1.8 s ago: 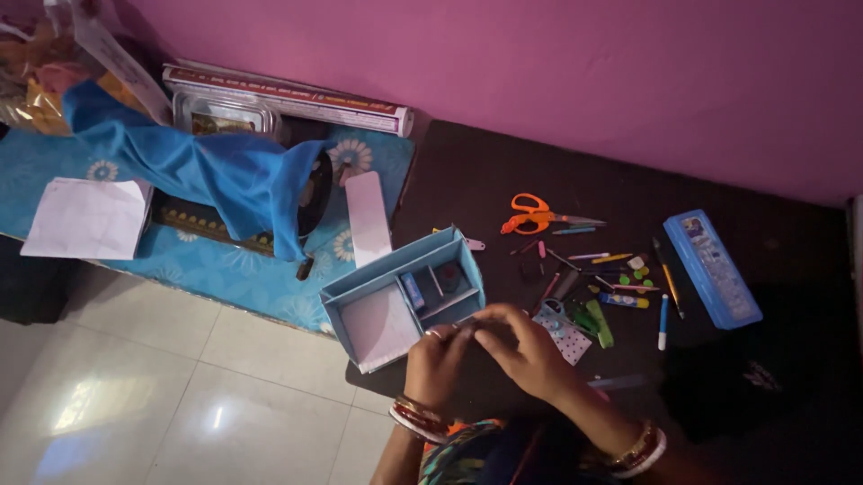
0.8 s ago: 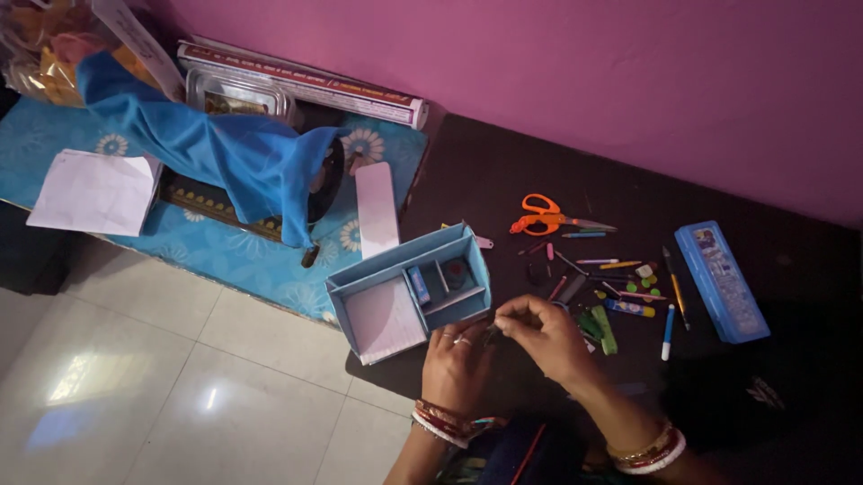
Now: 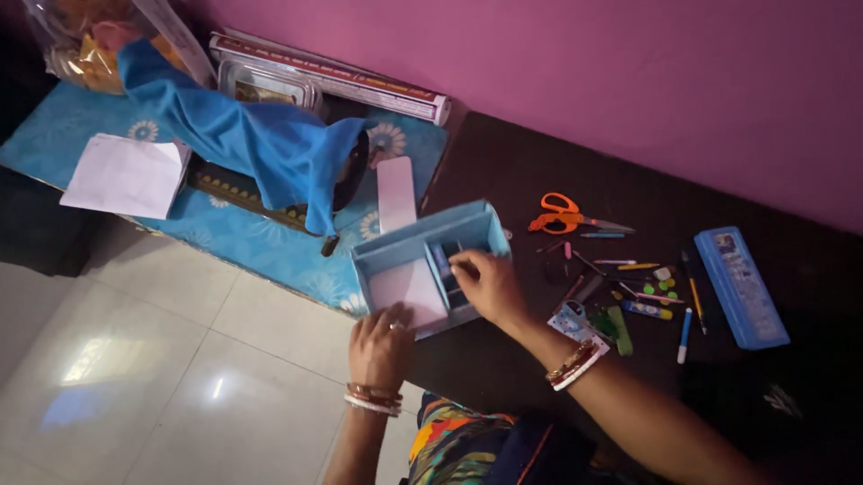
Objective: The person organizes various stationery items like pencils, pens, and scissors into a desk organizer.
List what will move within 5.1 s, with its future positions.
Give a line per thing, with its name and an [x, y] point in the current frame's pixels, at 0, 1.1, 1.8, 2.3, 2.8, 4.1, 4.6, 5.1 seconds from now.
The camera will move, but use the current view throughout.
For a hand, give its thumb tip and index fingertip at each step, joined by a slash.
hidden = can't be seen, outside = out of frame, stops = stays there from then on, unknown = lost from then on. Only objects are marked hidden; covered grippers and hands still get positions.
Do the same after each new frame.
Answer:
light blue desk organizer: [429, 269] [447, 264] [453, 274] [456, 272] [458, 273] [453, 267] [458, 276] [448, 274]
small dotted notepad: [573, 327] [596, 325] [512, 359] [459, 333] [448, 343] hidden hidden hidden
left hand: [410, 328]/[408, 313] [440, 331]/[440, 313] [402, 271]/[395, 262] [407, 270]/[397, 265] [405, 274]/[397, 268] [473, 314]/[477, 307] [513, 374]/[527, 362] [436, 289]/[438, 269]
right hand: [454, 268]/[454, 260] [580, 344]/[590, 329] [523, 361]/[514, 354] [463, 340]/[462, 343] [457, 339]/[459, 340] [601, 346]/[606, 333] [590, 343]/[599, 332] [591, 336]/[598, 326]

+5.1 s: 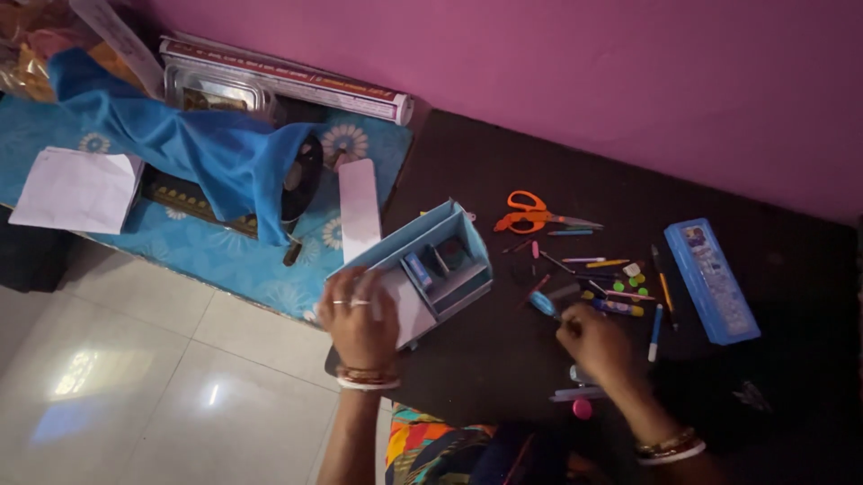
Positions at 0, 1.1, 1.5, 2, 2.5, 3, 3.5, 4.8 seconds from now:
small blue scissors: [546, 306] [521, 302] [473, 268] hidden hidden hidden hidden hidden
black pen: [595, 276] [595, 276] hidden hidden hidden hidden hidden [476, 268]
left hand: [390, 295]/[388, 274] [441, 285]/[413, 222] [436, 288]/[416, 225] [430, 290]/[418, 228] [441, 296]/[418, 229] [431, 288]/[421, 229] [442, 292]/[424, 230] [436, 286]/[421, 227]
right hand: [560, 331]/[567, 320] [550, 307]/[544, 297] [505, 273]/[502, 260] [436, 266]/[436, 252] [550, 310]/[549, 298] [559, 310]/[557, 298] [553, 264]/[555, 253] [482, 271]/[476, 264]

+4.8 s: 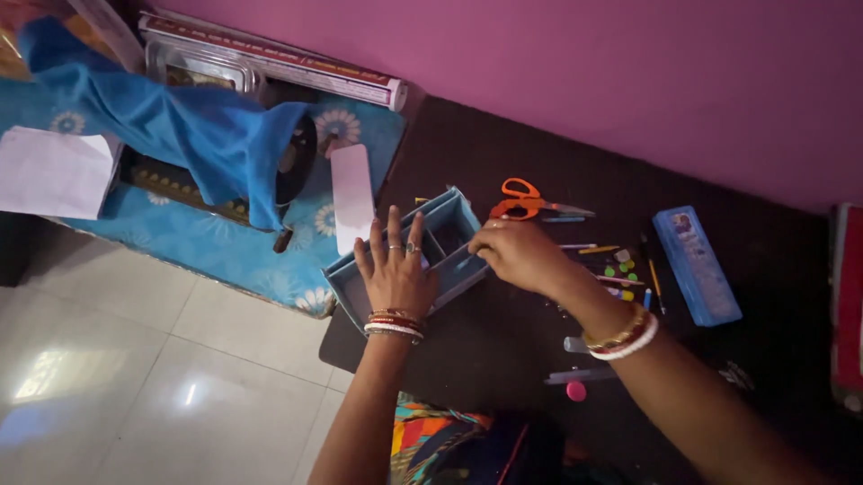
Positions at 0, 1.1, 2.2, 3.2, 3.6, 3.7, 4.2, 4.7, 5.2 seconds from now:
left hand: [433, 272]/[419, 212] [419, 278]/[417, 214] [439, 270]/[420, 211] [489, 284]/[487, 245] [473, 266]/[469, 213] [477, 269]/[472, 214] [531, 308]/[542, 281] [549, 324]/[554, 308] [538, 309]/[534, 304]
right hand: [481, 256]/[474, 249] [427, 243]/[427, 229] [500, 283]/[501, 274] [601, 317]/[599, 305] [606, 313]/[606, 302] [605, 301]/[603, 292] [617, 259]/[616, 252] [610, 272]/[615, 261] [567, 296]/[564, 288]

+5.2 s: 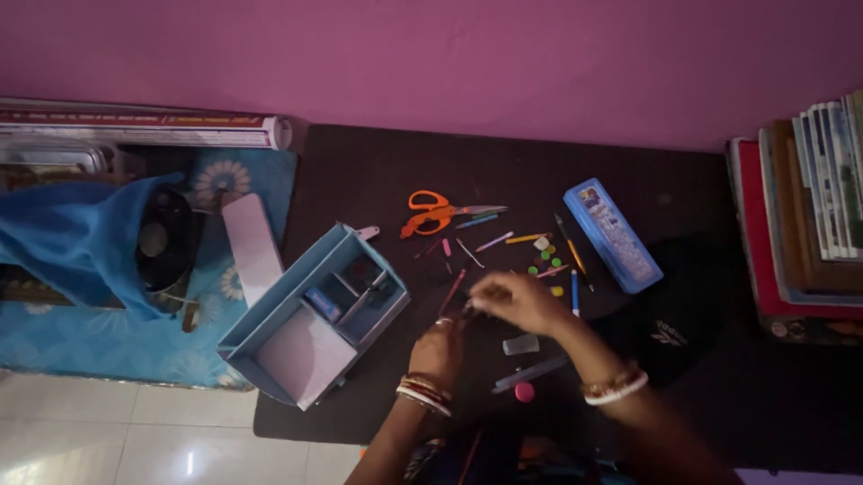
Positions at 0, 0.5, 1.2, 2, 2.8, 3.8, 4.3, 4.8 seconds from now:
short teal pen: [477, 221] [470, 226] [447, 309] [403, 347] [367, 281] [348, 274] hidden hidden
short white pen: [494, 242] [479, 269] [456, 309] [413, 349] [372, 279] [355, 274] hidden hidden
short gray-blue pen: [468, 309] [440, 311] [437, 313] [383, 357] [347, 292] [326, 287] hidden hidden
left hand: [460, 325]/[457, 319] [442, 328]/[448, 313] [442, 327]/[446, 317] [400, 360]/[402, 348] [388, 375]/[388, 360] [381, 385]/[381, 369] [375, 387]/[377, 371] [379, 374]/[379, 361]
right hand: [478, 310]/[475, 302] [478, 230]/[474, 224] [445, 318]/[442, 311] [395, 357]/[387, 345] [344, 284]/[341, 275] [331, 277]/[326, 266] [325, 291]/[319, 278] [476, 256]/[477, 243]

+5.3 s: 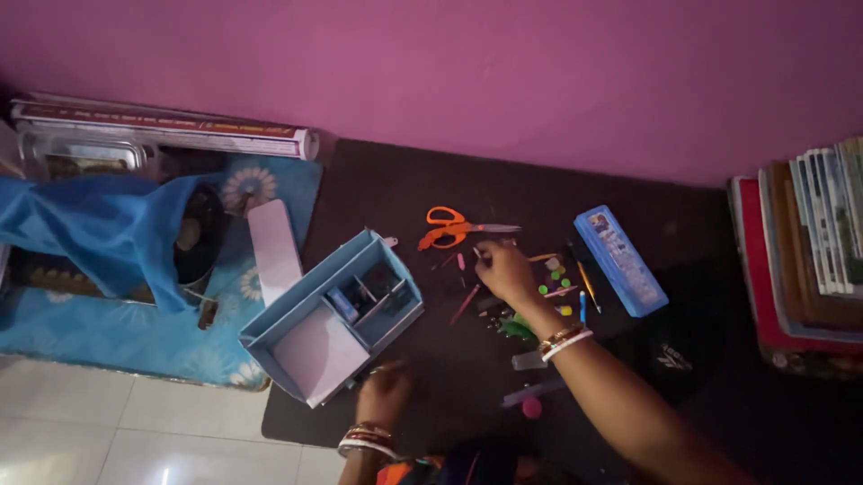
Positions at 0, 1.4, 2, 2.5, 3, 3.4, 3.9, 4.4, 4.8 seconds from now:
short dark striped pencil: [479, 255] [494, 318] [470, 316] [479, 326] [464, 333] [450, 346] [448, 340] [429, 344] [422, 350]
short yellow pencil: [542, 257] [542, 257] [525, 254] [487, 321] [468, 336] [454, 347] [454, 338] [439, 341] [431, 345]
orange-handled paintbrush: [585, 278] [585, 278] [585, 278] [585, 278] [588, 266] [579, 258] [526, 275] [453, 252] [356, 231]
left hand: [407, 373]/[406, 360] [493, 335]/[490, 311] [468, 325]/[468, 315] [479, 332]/[481, 322] [466, 336]/[469, 325] [453, 344]/[456, 334] [453, 348]/[453, 337] [437, 351]/[436, 342] [428, 354]/[428, 344]
right hand: [478, 261]/[478, 246] [505, 309]/[502, 305] [536, 268]/[539, 263] [505, 314]/[502, 303] [589, 302]/[599, 296] [581, 280]/[587, 272] [533, 297]/[527, 292] [476, 236]/[474, 224] [364, 219]/[356, 202]

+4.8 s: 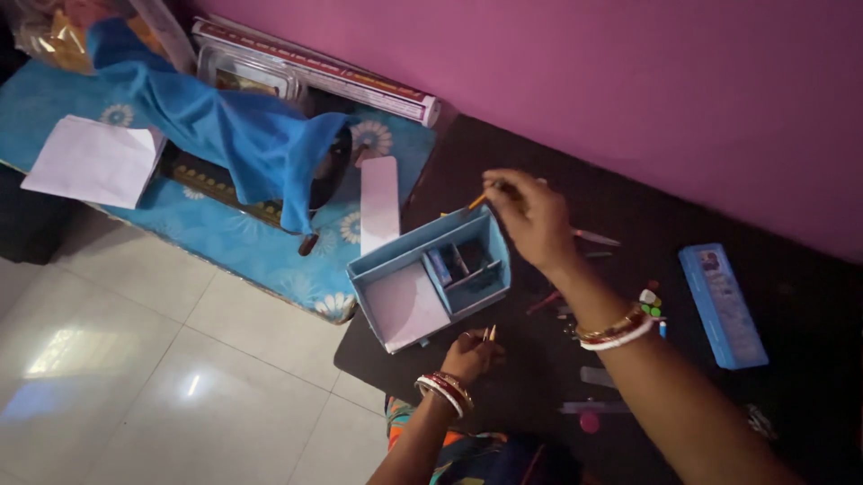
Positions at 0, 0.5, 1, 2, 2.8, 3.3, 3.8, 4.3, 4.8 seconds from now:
light blue desk organizer: [429, 275] [429, 275] [429, 275] [438, 281] [436, 270] [434, 270] [444, 272] [424, 263] [421, 233]
short dark striped pencil: [485, 337] [481, 345] [476, 348] [350, 293] [361, 292] [356, 291] [351, 290] [345, 289] hidden
short yellow pencil: [492, 335] [487, 344] [484, 347] [352, 291] [346, 280] [349, 283] [364, 279] [330, 275] hidden
left hand: [490, 343]/[490, 334] [484, 339]/[487, 331] [481, 343]/[484, 334] [363, 287]/[364, 279] [375, 290]/[381, 276] [374, 296]/[374, 282] [388, 289]/[375, 276] [361, 279]/[351, 274] [413, 259]/[422, 239]
right hand: [495, 190]/[490, 172] [551, 219]/[551, 207] [582, 250]/[583, 237] [518, 241]/[515, 220] [430, 285]/[424, 274] [392, 316]/[407, 315] [393, 318]/[418, 301] [501, 271]/[496, 256] [445, 291]/[443, 266]

